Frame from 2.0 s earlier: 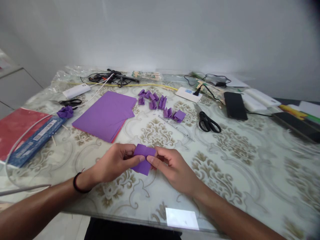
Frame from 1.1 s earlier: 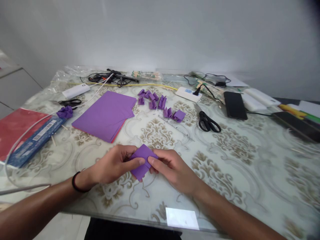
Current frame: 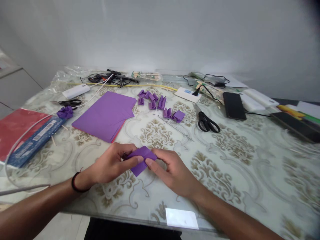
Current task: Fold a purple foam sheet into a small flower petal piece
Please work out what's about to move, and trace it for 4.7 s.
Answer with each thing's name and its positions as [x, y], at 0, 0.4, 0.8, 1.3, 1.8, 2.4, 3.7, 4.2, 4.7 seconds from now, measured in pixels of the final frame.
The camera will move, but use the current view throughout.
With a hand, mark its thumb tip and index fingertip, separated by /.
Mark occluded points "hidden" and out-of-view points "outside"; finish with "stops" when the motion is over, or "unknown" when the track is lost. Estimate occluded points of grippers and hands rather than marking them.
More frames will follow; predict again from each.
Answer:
small folded purple sheet: [142, 160] [142, 165] [142, 170] [143, 164] [142, 165] [142, 157] [148, 160] [149, 162] [147, 159]
left hand: [143, 158]/[133, 167] [144, 163]/[134, 173] [145, 169]/[134, 176] [147, 165]/[148, 168] [144, 166]/[148, 170] [144, 158]/[134, 164] [145, 159]/[138, 163] [145, 162]/[137, 166] [143, 158]/[136, 163]
right hand: [146, 159]/[155, 169] [146, 162]/[153, 169] [147, 165]/[148, 170] [150, 163]/[153, 169] [148, 163]/[148, 169] [152, 157]/[155, 163] [147, 160]/[153, 165] [148, 164]/[160, 170] unknown

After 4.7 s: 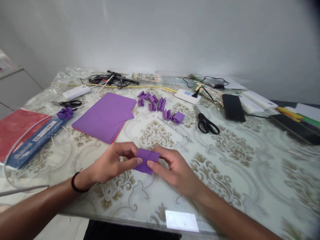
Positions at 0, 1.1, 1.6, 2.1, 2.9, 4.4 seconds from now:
small folded purple sheet: [146, 161] [145, 172] [143, 165] [143, 166] [142, 167] [142, 164]
left hand: [142, 160]/[136, 165] [142, 170]/[146, 170] [141, 167]/[146, 168] [142, 168]/[144, 171] [143, 168]/[145, 171] [141, 165]/[145, 166]

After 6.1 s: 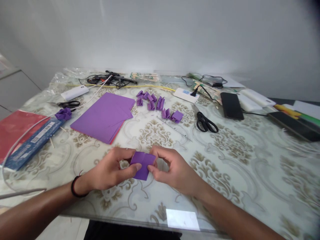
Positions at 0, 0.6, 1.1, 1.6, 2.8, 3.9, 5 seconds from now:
small folded purple sheet: [142, 165] [143, 168] [144, 171] [142, 174] [146, 166] [143, 157] [143, 151]
left hand: [142, 166]/[137, 173] [143, 166]/[131, 174] [143, 168]/[135, 177] [142, 169]/[134, 180] [138, 161]/[132, 164] [137, 153]/[138, 152] [140, 162]/[147, 154]
right hand: [148, 168]/[157, 171] [147, 167]/[160, 173] [146, 165]/[151, 171] [150, 168]/[161, 174] [148, 162]/[158, 169] [150, 163]/[144, 162] [150, 157]/[149, 155]

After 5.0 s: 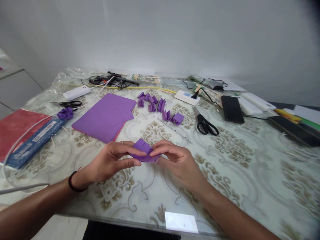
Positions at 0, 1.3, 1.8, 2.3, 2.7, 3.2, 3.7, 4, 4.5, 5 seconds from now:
small folded purple sheet: [144, 152] [145, 150] [144, 153] [148, 167] [148, 165] [147, 167] [150, 176] [150, 183] stops
left hand: [141, 163]/[148, 155] [137, 153]/[129, 155] [142, 165]/[140, 150] [140, 167]/[134, 172] [138, 165]/[137, 170] [138, 164]/[135, 173] unknown
right hand: [151, 158]/[150, 156] [151, 155]/[155, 158] [150, 159]/[154, 163] [151, 166]/[151, 163] [153, 167]/[153, 166] [154, 167]/[158, 174] [153, 170]/[155, 169] [157, 169]/[156, 177] [157, 171]/[158, 181] [162, 168]/[163, 179]

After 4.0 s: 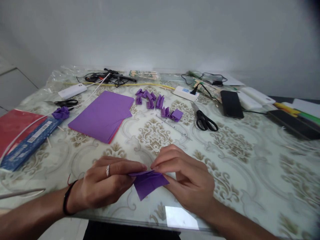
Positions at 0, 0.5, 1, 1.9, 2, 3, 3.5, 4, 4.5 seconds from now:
small folded purple sheet: [147, 183] [148, 183] [147, 182] [147, 182] [147, 181] [140, 161] [146, 147] [144, 152] [145, 149]
left hand: [133, 176]/[135, 184] [131, 174]/[133, 184] [130, 177]/[135, 179] [132, 170]/[132, 181] [130, 169]/[128, 184] [144, 168]/[143, 179] [135, 147]/[140, 165] [144, 159]/[141, 170] [141, 158]/[141, 169]
right hand: [154, 169]/[153, 177] [154, 170]/[155, 180] [160, 167]/[161, 178] [157, 168]/[154, 176] [158, 170]/[154, 176] [145, 165]/[150, 173] [150, 151]/[157, 159] [145, 157]/[150, 163] [145, 155]/[144, 158]

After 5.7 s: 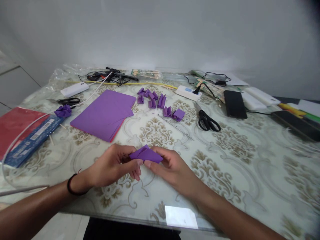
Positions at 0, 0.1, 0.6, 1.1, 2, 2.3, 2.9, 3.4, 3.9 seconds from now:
small folded purple sheet: [146, 155] [146, 154] [144, 157] [146, 167] [144, 175] [144, 175] [142, 167] [144, 152] [145, 154]
left hand: [146, 162]/[141, 171] [144, 160]/[139, 170] [144, 163]/[143, 169] [138, 164]/[144, 167] [142, 175]/[150, 170] [143, 173]/[149, 172] [141, 168]/[147, 169] [140, 157]/[136, 164] [141, 161]/[140, 165]
right hand: [144, 160]/[149, 167] [145, 159]/[154, 167] [147, 161]/[151, 164] [153, 170]/[157, 176] [154, 171]/[159, 185] [155, 170]/[163, 184] [146, 168]/[149, 169] [150, 154]/[151, 159] [146, 159]/[147, 163]

